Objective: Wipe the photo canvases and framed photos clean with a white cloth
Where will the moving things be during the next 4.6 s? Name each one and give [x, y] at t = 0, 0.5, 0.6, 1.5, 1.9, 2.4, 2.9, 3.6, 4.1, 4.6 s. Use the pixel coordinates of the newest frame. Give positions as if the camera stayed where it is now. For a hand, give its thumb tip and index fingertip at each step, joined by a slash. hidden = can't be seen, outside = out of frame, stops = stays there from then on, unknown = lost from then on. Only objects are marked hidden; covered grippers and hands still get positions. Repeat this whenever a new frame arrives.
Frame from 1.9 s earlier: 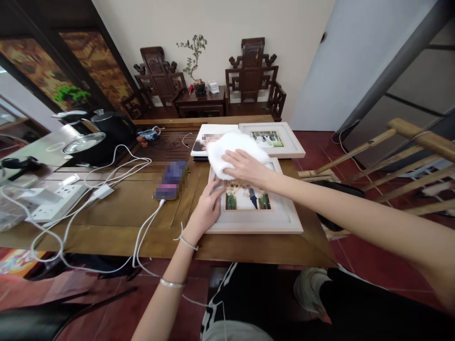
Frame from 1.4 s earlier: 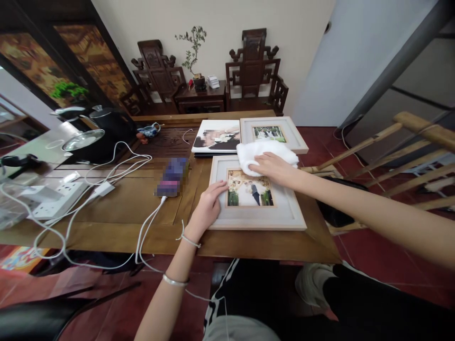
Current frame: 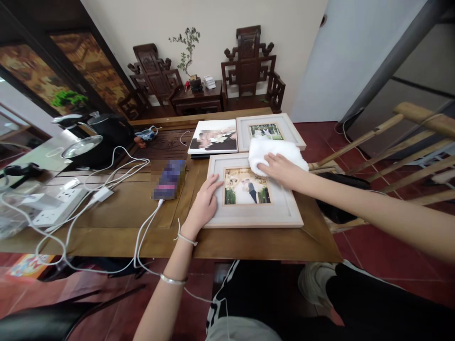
white cloth: [275, 157] [291, 210] [288, 205] [286, 197] [276, 194] [268, 155] [283, 202] [266, 155] [279, 209] [272, 168]
left hand: [213, 194]/[225, 183] [212, 191]/[224, 180] [211, 191]/[225, 180] [222, 191]/[223, 177] [217, 189]/[223, 179] [217, 190]/[224, 179] [217, 190]/[224, 178] [217, 190]/[224, 178] [215, 188]/[223, 177] [215, 187]/[224, 176]
right hand: [279, 169]/[260, 166] [300, 237]/[269, 230] [296, 229]/[267, 223] [287, 217]/[263, 215] [276, 213]/[254, 210] [262, 169]/[253, 162] [278, 227]/[267, 228] [271, 168]/[250, 166] [288, 236]/[255, 231] [279, 183]/[254, 179]

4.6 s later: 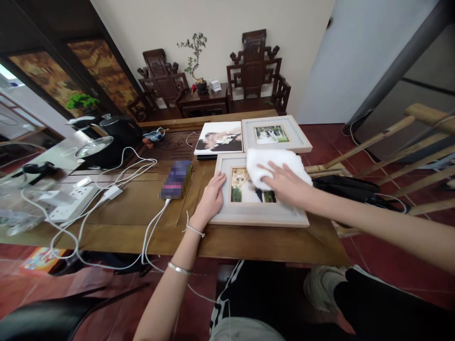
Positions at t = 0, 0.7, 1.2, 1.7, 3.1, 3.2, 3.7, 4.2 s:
white cloth: [277, 170] [291, 203] [275, 174] [279, 171] [273, 191] [276, 203] [270, 171] [276, 189]
right hand: [285, 184]/[259, 180] [298, 228]/[265, 218] [280, 191]/[256, 185] [282, 187]/[259, 183] [285, 208]/[255, 208] [290, 227]/[255, 223] [280, 188]/[254, 186] [284, 209]/[256, 206]

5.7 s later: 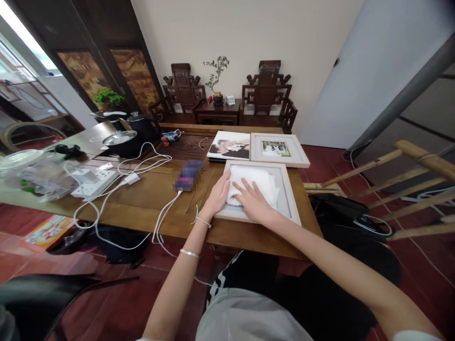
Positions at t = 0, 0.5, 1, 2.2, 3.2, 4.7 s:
white cloth: [252, 186] [251, 188] [299, 201] [294, 173] [277, 164] [280, 204]
right hand: [248, 201]/[234, 197] [243, 200]/[233, 198] [299, 218]/[278, 214] [285, 182]/[276, 184] [276, 178]/[263, 172] [281, 220]/[260, 214]

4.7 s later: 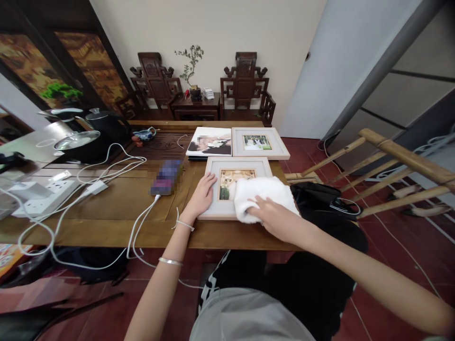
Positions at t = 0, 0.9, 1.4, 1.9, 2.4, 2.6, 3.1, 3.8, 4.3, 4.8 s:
white cloth: [264, 199] [259, 166] [260, 207] [257, 161] [263, 198] [259, 205] [256, 157] [250, 208] [233, 166] [248, 196]
left hand: [211, 187]/[219, 179] [212, 187]/[219, 179] [212, 188]/[220, 179] [212, 188]/[219, 180] [213, 188]/[219, 178] [213, 188]/[220, 179] [213, 188]/[220, 180] [214, 188]/[220, 179] [213, 183]/[214, 167] [215, 183]/[219, 176]
right hand: [265, 215]/[245, 211] [260, 182]/[242, 178] [269, 227]/[238, 219] [257, 176]/[242, 168] [266, 214]/[243, 210] [265, 221]/[238, 215] [255, 172]/[241, 164] [258, 225]/[229, 221] [229, 182]/[213, 176] [251, 214]/[232, 214]

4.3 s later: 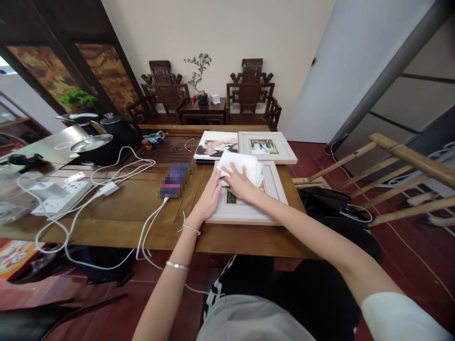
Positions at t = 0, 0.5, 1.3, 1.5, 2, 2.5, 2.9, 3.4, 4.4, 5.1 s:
white cloth: [240, 170] [255, 200] [246, 163] [237, 163] [282, 171] [280, 207] [268, 163] [276, 205] [271, 182] [263, 168]
left hand: [221, 186]/[221, 170] [222, 186]/[226, 179] stops
right hand: [236, 185]/[220, 179] [258, 218]/[238, 218] [249, 176]/[234, 172] [235, 174]/[224, 174] [280, 183]/[266, 180] [286, 227]/[258, 221] [268, 177]/[252, 169] [283, 225]/[253, 218] [271, 200]/[253, 193] [266, 185]/[248, 176]

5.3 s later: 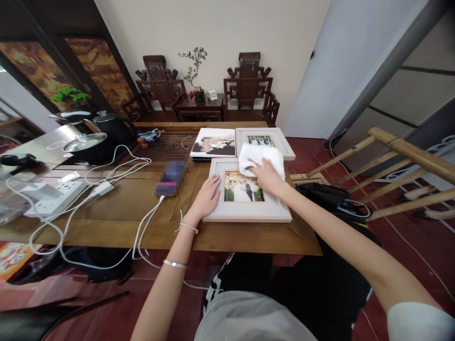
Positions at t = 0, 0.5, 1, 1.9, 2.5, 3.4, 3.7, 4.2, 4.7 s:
white cloth: [261, 162] [269, 206] [261, 162] [258, 190] [262, 178] [253, 161] [258, 194] [238, 186] [246, 160]
left hand: [219, 190]/[224, 179] [220, 190]/[224, 180] [220, 190]/[224, 180] [220, 190]/[224, 179] [220, 190]/[224, 179] [219, 190]/[224, 180] [220, 190]/[224, 179] [215, 182]/[219, 172] [221, 190]/[224, 180]
right hand: [262, 176]/[247, 168] [277, 224]/[255, 223] [264, 178]/[247, 170] [270, 206]/[245, 201] [263, 191]/[247, 188] [254, 176]/[238, 170] [262, 211]/[237, 208] [235, 205]/[221, 202] [240, 172]/[234, 171]

